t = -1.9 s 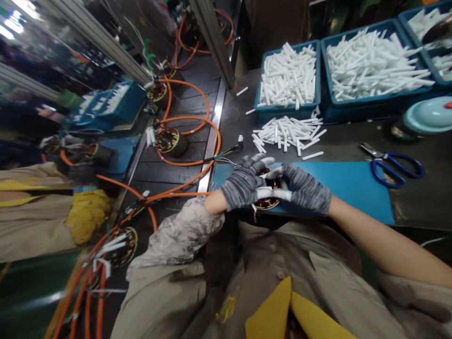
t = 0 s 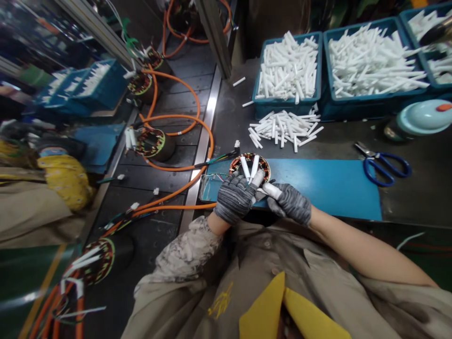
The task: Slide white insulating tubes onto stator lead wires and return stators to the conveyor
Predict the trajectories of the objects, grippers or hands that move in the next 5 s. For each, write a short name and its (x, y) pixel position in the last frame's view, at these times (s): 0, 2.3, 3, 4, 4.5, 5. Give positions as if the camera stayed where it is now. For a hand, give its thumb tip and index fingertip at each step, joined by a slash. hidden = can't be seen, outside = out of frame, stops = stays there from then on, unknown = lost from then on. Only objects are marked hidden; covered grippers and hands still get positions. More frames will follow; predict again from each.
copper-wound stator with orange cable: (250, 173) (102, 209) (102, 209) (102, 209) hidden hidden
copper-wound stator with orange cable and green wire: (153, 144) hidden (302, 166) (288, 183) (274, 172) (280, 176)
right hand: (264, 184)/(272, 210) (295, 185)/(286, 184) (310, 187)/(307, 178) (297, 194)/(293, 189) (304, 167)/(294, 166) (293, 166)/(300, 186)

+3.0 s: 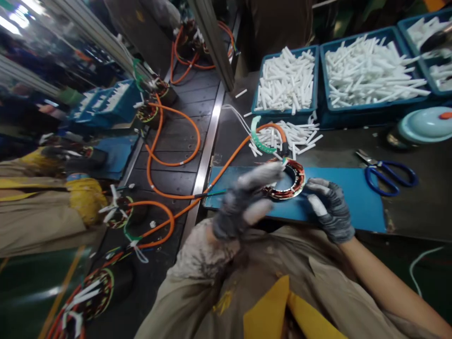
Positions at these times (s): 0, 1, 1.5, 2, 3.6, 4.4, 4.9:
copper-wound stator with orange cable and green wire: (285, 180) (285, 191) (267, 181) (272, 185) (273, 188) stops
right hand: (308, 195)/(305, 186) (297, 202)/(293, 196) (301, 176)/(293, 174) (288, 175)/(297, 195) (277, 198)/(275, 197) (284, 199)/(279, 173) (291, 211)/(277, 195)

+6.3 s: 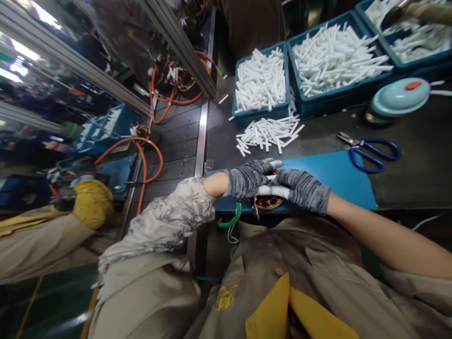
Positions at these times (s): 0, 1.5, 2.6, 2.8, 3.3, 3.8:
copper-wound stator with orange cable and green wire: (266, 190) (248, 169) stops
white insulating tube: hidden hidden (293, 172) (279, 177) (258, 180) (259, 179)
left hand: (270, 192)/(278, 181) (246, 190)/(251, 175) (250, 189)/(251, 175) (249, 190)/(254, 175) stops
right hand: (266, 190)/(272, 191) (260, 176)/(270, 186) (290, 171)/(291, 169) (281, 182)/(279, 179) (258, 178)/(265, 188) (257, 168)/(264, 189)

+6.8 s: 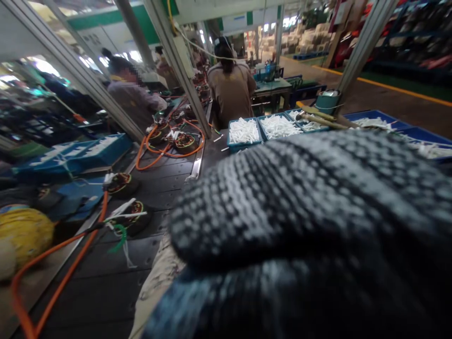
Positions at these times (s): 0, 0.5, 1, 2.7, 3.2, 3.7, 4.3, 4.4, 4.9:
copper-wound stator with orange cable: (185, 142) (185, 142) (185, 142) hidden (234, 174) (239, 181) (239, 171) stops

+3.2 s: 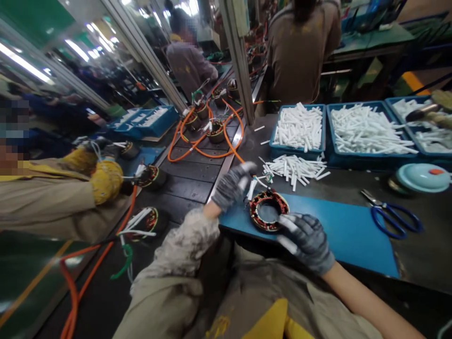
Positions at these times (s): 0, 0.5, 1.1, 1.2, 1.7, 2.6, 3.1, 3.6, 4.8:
copper-wound stator with orange cable: (268, 210) (273, 218) (278, 210) (280, 209) (279, 209) (278, 211) stops
left hand: (248, 183)/(256, 169) (226, 190)/(224, 187) (246, 206)/(246, 189) (258, 218)/(258, 189) (272, 203)/(269, 194) (271, 208)/(270, 208) (275, 207)/(267, 207) (290, 211)/(283, 206) (280, 202)/(276, 182)
right hand: (281, 233)/(279, 221) (277, 235)/(272, 223) (300, 222)/(291, 204) (296, 223)/(285, 208) (295, 209)/(283, 200) (277, 211)/(275, 210) (287, 210)/(278, 203) (292, 210)/(288, 201) (298, 225)/(288, 214)

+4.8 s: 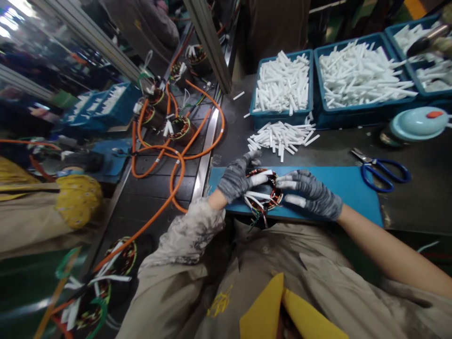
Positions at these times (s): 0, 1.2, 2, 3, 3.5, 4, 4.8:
copper-wound stator with orange cable: (263, 190) (263, 195) (265, 194) (255, 180) stops
left hand: (266, 177)/(260, 156) (258, 196)/(263, 169) (277, 192)/(274, 180) (263, 196)/(257, 175) (255, 198)/(265, 189) (256, 197)/(260, 188) (258, 191)/(264, 186)
right hand: (285, 198)/(274, 188) (263, 196)/(262, 195) (295, 158)/(274, 161) (289, 190)/(284, 180) (276, 193)/(273, 194) (287, 156)/(289, 155) (302, 190)/(297, 185)

